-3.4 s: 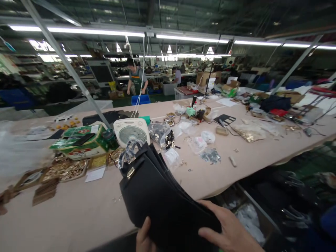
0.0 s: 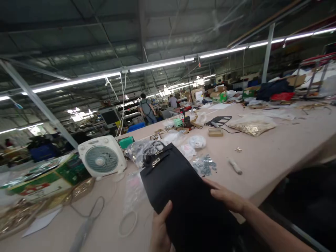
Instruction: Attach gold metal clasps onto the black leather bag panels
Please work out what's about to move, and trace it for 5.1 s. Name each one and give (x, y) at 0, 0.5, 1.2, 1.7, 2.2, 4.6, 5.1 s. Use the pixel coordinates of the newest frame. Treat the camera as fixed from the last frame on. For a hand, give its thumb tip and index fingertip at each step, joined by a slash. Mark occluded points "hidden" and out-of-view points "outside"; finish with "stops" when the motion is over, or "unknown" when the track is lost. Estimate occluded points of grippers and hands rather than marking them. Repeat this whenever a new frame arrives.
stack of black leather bag panels: (185, 203) (193, 194) (188, 150) (180, 142) (179, 144) (175, 149) (176, 149)
left hand: (171, 201)/(167, 192) (184, 188)/(183, 175) (173, 146)/(167, 150) (172, 141)/(169, 137) (183, 154)/(179, 145) (183, 142)/(180, 138) (185, 144)/(183, 139)
right hand: (212, 193)/(195, 180) (208, 182)/(195, 187) (197, 145)/(199, 143) (183, 140)/(190, 139) (181, 145)/(185, 142) unknown

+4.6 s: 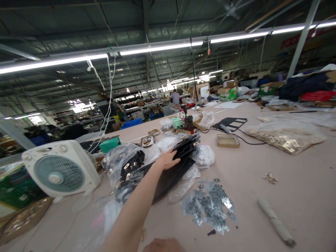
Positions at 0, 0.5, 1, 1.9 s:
stack of black leather bag panels: (167, 172) (168, 172) (160, 168) (163, 172)
left hand: (180, 160)/(177, 151) (183, 164)/(181, 153) (186, 166)/(185, 157) outside

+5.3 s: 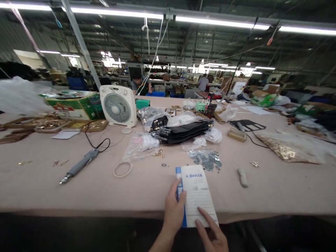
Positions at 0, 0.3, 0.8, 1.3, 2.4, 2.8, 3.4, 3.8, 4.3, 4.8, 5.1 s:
white and blue notebook: (196, 195) (189, 194) (192, 188) (182, 189) stops
ballpoint pen: hidden hidden hidden (192, 173) (172, 203) (187, 195) (175, 176) (169, 181) (169, 182) (169, 182) (174, 181)
left hand: (185, 191)/(181, 179) (193, 219)/(182, 186) (178, 201)/(178, 191) (194, 221)/(196, 203) (156, 184)/(163, 187) (169, 205)/(172, 199) (163, 204)/(165, 202) (158, 201)/(160, 194) stops

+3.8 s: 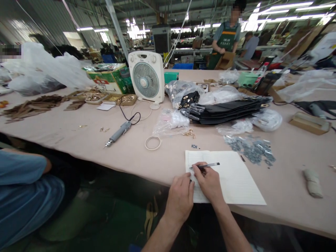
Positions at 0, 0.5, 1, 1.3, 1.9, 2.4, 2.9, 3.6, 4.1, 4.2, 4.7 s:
ballpoint pen: (205, 166) (205, 167) (205, 167) (212, 167) (219, 170) (208, 170) (205, 170) (205, 170) (213, 169) (218, 171) (226, 195)
left hand: (192, 183)/(194, 177) (191, 182)/(193, 176) (191, 183)/(193, 176) (191, 182)/(193, 176) (191, 183)/(193, 176) (191, 184)/(193, 177) (190, 184)/(193, 177) (190, 184)/(193, 176) (191, 182)/(194, 176) (190, 179)/(193, 177) (191, 177)/(191, 177)
right hand: (194, 165)/(194, 169) (194, 166)/(194, 168) (195, 167)/(194, 169) (199, 165)/(199, 167) (207, 164)/(206, 166) (197, 167)/(197, 170) (195, 167)/(195, 170) (194, 167)/(194, 170) (200, 165)/(200, 168) (206, 165)/(205, 166) (214, 189)/(210, 188)

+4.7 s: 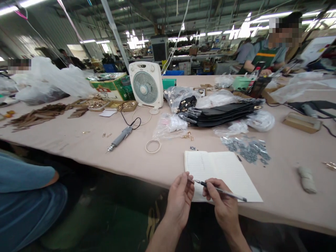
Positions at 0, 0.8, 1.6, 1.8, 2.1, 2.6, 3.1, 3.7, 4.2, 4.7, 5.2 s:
ballpoint pen: (220, 190) (213, 204) (205, 217) (205, 219) (205, 218) (210, 165) (200, 167) (201, 167) (202, 154) stops
left hand: (188, 175)/(188, 175) (189, 185)/(189, 185) (188, 189)/(189, 190) (187, 189)/(188, 189) (183, 184)/(185, 187) (194, 184)/(196, 182) (187, 185)/(191, 184) (187, 184)/(191, 182) (186, 176)/(188, 174) (185, 167)/(185, 164) (185, 168)/(186, 165)
right hand: (209, 185)/(206, 185) (200, 199)/(196, 194) (195, 211)/(190, 202) (195, 210)/(188, 201) (194, 209)/(187, 202) (199, 163)/(199, 168) (189, 166)/(190, 170) (191, 165)/(193, 169) (191, 152)/(193, 156) stops

